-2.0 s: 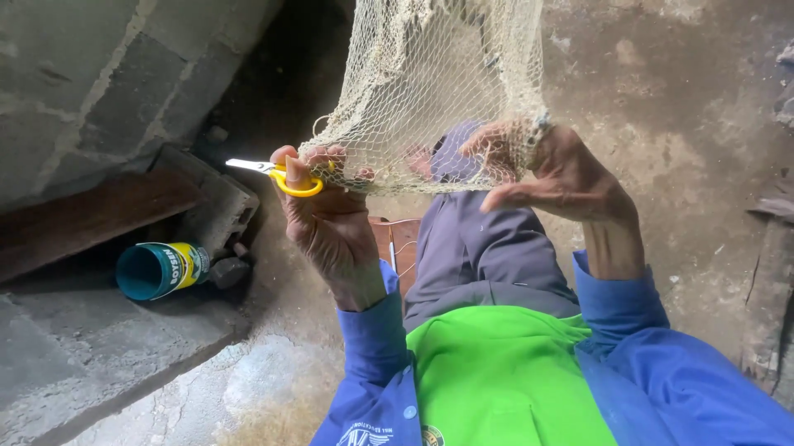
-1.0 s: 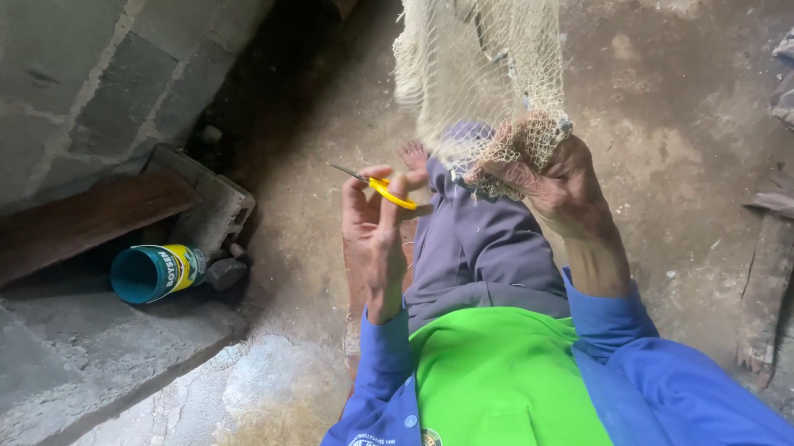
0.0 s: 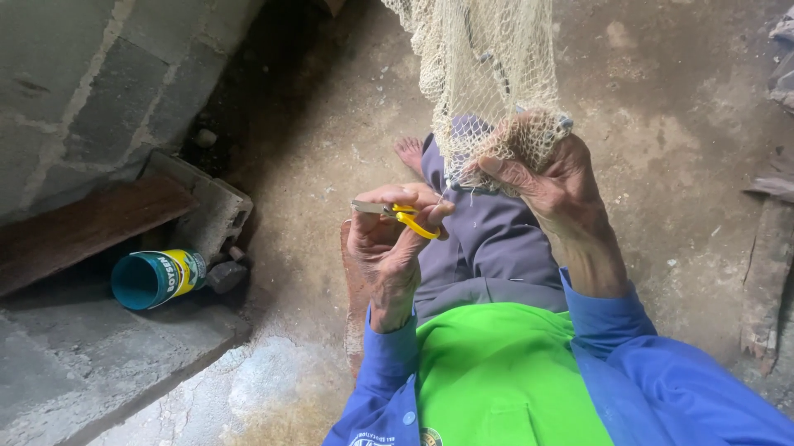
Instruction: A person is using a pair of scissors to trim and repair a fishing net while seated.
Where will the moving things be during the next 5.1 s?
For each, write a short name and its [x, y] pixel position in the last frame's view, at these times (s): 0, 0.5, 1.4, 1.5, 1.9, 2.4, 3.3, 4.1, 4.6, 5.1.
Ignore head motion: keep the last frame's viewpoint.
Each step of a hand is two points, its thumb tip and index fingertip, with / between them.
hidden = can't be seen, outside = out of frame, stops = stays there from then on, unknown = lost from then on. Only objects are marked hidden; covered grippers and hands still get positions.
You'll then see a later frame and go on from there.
yellow-handled scissors: [401, 214] [408, 226] [466, 216] [471, 215] [463, 229] [513, 236] [535, 235] stops
cream fishing net: [488, 87] [480, 91] [504, 79] [506, 78] [499, 59] [500, 56] [494, 62] [498, 63] [486, 64] [489, 69]
left hand: [437, 216]/[409, 192] [453, 225]/[425, 207] [491, 224]/[475, 201] [496, 221]/[482, 201] [499, 250]/[496, 214] [501, 274]/[553, 245] [562, 265]/[578, 244] [564, 261]/[576, 231] [560, 264]/[578, 222] [556, 254]/[575, 218]
right hand: [478, 163]/[484, 161] [528, 150]/[522, 124] [487, 194]/[496, 185] [494, 192]/[501, 182] [519, 183]/[521, 180] [554, 175]/[550, 178] [575, 173]/[573, 181] [570, 173]/[567, 184] [565, 175]/[561, 182] [573, 168]/[568, 178]

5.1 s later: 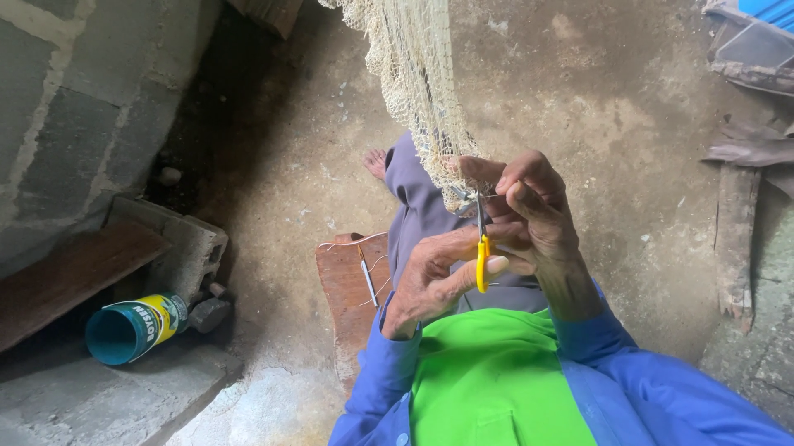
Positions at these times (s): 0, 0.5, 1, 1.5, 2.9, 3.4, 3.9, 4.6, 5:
yellow-handled scissors: [483, 244] [481, 241] [429, 246] [416, 170] [380, 205] [383, 206] [381, 204] [456, 282] [475, 266]
cream fishing net: [418, 89] [414, 87] [425, 81] [454, 92] [435, 108] [438, 109] [425, 107] [432, 109] [424, 108]
left hand: [506, 264]/[520, 225] [503, 261]/[517, 221] [459, 268]/[472, 215] [427, 174]/[422, 157] [408, 204]/[401, 192] [411, 203]/[403, 190] [413, 203]/[400, 178] [459, 321]/[500, 279] [476, 300]/[511, 272]
right hand: [512, 176]/[511, 184] [508, 180]/[510, 186] [537, 172]/[525, 181] [552, 165]/[545, 166] [444, 231]/[457, 205] [454, 207]/[452, 201] [458, 208]/[459, 204] [473, 206]/[469, 205] [474, 209]/[471, 207]

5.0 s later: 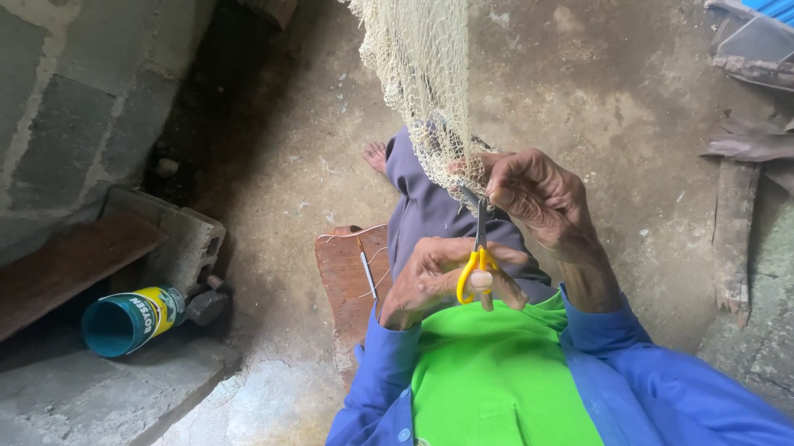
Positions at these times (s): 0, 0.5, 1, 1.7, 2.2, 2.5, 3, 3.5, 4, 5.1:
yellow-handled scissors: [479, 254] [473, 249] [481, 247] [484, 244] [485, 244] [478, 245] [417, 154] [379, 161] [364, 171] [382, 173]
cream fishing net: [429, 92] [435, 92] [442, 90] [432, 81] [432, 80] [425, 80] [454, 89] [438, 96] [422, 102] [442, 95]
left hand: [480, 288]/[515, 260] [472, 278]/[513, 259] [489, 282]/[517, 253] [492, 277]/[524, 244] [484, 280]/[524, 241] [486, 268]/[522, 230] [422, 159]/[421, 138] [407, 174]/[394, 154] [394, 173]/[378, 159] [407, 176]/[391, 160]
right hand: [479, 196]/[476, 193] [483, 196]/[481, 196] [486, 190]/[486, 191] [487, 189]/[486, 193] [485, 191]/[482, 194] [502, 191]/[500, 192] [537, 173]/[545, 167] [514, 147]/[518, 123] [484, 209]/[442, 164] [477, 173]/[487, 105]

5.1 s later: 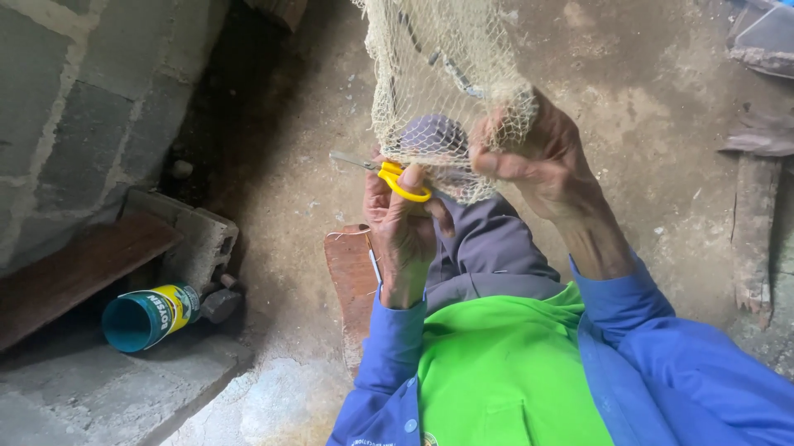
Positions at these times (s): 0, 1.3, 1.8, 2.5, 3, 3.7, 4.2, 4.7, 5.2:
yellow-handled scissors: [387, 172] [375, 179] [327, 187] [335, 181] [334, 180] [334, 175] [351, 153] [385, 199] [383, 196]
cream fishing net: [444, 94] [424, 78] [398, 70] [421, 78] [417, 82] [412, 92] [426, 87] [443, 90] [441, 94]
left hand: [411, 174]/[395, 159] [392, 186]/[397, 165] [349, 195]/[347, 193] [349, 185]/[353, 165] [349, 183]/[353, 162] [351, 182]/[356, 162] [366, 147]/[363, 136] [424, 196]/[402, 175] [422, 197]/[404, 176]
right hand: [480, 170]/[489, 103] [509, 104]/[504, 106] [525, 117]/[513, 101] [528, 101]/[531, 86] [524, 101]/[529, 92] [492, 145]/[488, 120] [451, 183]/[459, 158] [450, 164]/[460, 150] [454, 157]/[458, 142]

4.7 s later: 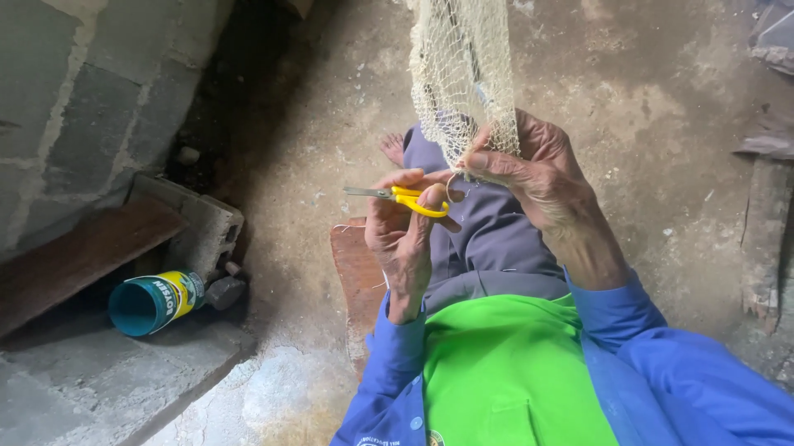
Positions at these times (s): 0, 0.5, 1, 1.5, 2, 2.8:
left hand: [440, 194]/[418, 171] [438, 195]/[420, 173] [430, 198]/[408, 186] [447, 191]/[419, 175] [448, 196]/[417, 175] [450, 207]/[422, 195]
right hand: [467, 162]/[478, 147] [471, 154]/[476, 138] [475, 149]/[479, 134] [470, 152]/[476, 131] [485, 145]/[498, 125] [470, 189]/[485, 121]

